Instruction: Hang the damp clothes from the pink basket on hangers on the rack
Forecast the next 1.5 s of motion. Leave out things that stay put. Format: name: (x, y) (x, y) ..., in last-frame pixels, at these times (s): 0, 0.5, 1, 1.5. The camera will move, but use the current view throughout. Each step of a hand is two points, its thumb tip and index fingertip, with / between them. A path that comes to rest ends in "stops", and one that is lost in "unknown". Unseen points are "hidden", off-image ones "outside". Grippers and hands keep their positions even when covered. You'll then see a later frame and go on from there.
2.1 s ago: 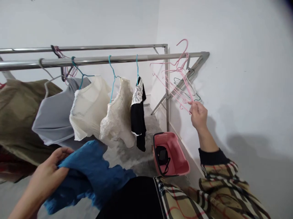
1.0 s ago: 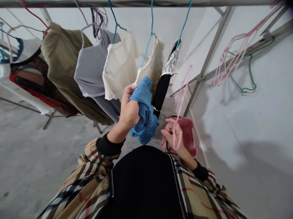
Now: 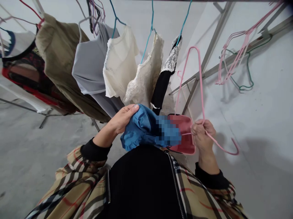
blue shirt: (147, 128) (135, 120) (145, 130) (145, 129)
pink plastic hanger: (182, 115) (177, 133) (168, 126) (167, 116)
left hand: (141, 106)/(139, 114) (139, 112)/(136, 102) (150, 122)/(157, 120) (146, 117)/(150, 111)

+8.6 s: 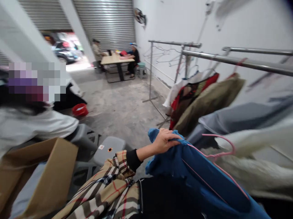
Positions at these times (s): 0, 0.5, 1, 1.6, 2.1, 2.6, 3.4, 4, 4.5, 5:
blue shirt: (201, 179) hidden hidden hidden hidden hidden outside hidden hidden hidden
pink plastic hanger: (213, 167) outside hidden hidden hidden hidden hidden hidden hidden hidden
white top with blue collar: (176, 91) (176, 91) (176, 91) (176, 91) (176, 91) (176, 91) (176, 91) (176, 91) (176, 91) (183, 84)
left hand: (181, 142)/(181, 140) (229, 198)/(236, 194) outside (220, 202)/(225, 203) (206, 200)/(209, 200) (195, 213)/(197, 212) (173, 166)/(176, 167) (162, 140)/(166, 141) (164, 112)/(165, 110) (183, 80)/(183, 77)

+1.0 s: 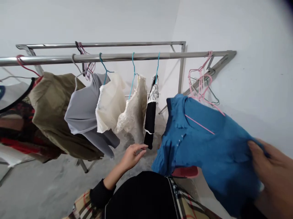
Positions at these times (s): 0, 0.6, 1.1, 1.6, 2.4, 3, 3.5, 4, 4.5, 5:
blue shirt: (211, 146) (173, 106) (171, 104) (170, 101) (157, 119) hidden hidden hidden hidden hidden
pink plastic hanger: (201, 109) (174, 84) (172, 89) hidden hidden hidden hidden hidden hidden hidden
white top with blue collar: (11, 113) (11, 113) (11, 113) (11, 113) (11, 113) (11, 113) (11, 113) outside outside outside
left hand: (145, 151)/(148, 147) (135, 161)/(137, 156) (134, 169)/(136, 164) (141, 183)/(142, 178) (106, 191)/(111, 184) (76, 194)/(82, 186) (28, 177)/(27, 171) outside outside outside
right hand: (249, 141)/(250, 135) (190, 104)/(189, 101) unknown

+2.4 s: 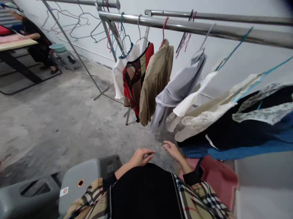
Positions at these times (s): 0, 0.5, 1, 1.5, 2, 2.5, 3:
left hand: (153, 156)/(156, 153) (133, 138)/(137, 136) (120, 109)/(120, 105) (120, 61)/(120, 57) (120, 66)/(120, 73) (117, 71)/(115, 75) (118, 71)/(120, 68)
right hand: (164, 145)/(163, 142) (136, 113)/(136, 108) (148, 105)/(153, 103) unknown

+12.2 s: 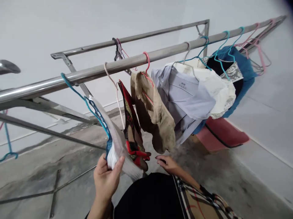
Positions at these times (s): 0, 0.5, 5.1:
white top with blue collar: (117, 143) (122, 155) (271, 132)
left hand: (122, 157)/(116, 158) (111, 178)/(112, 183) (180, 108)/(174, 109)

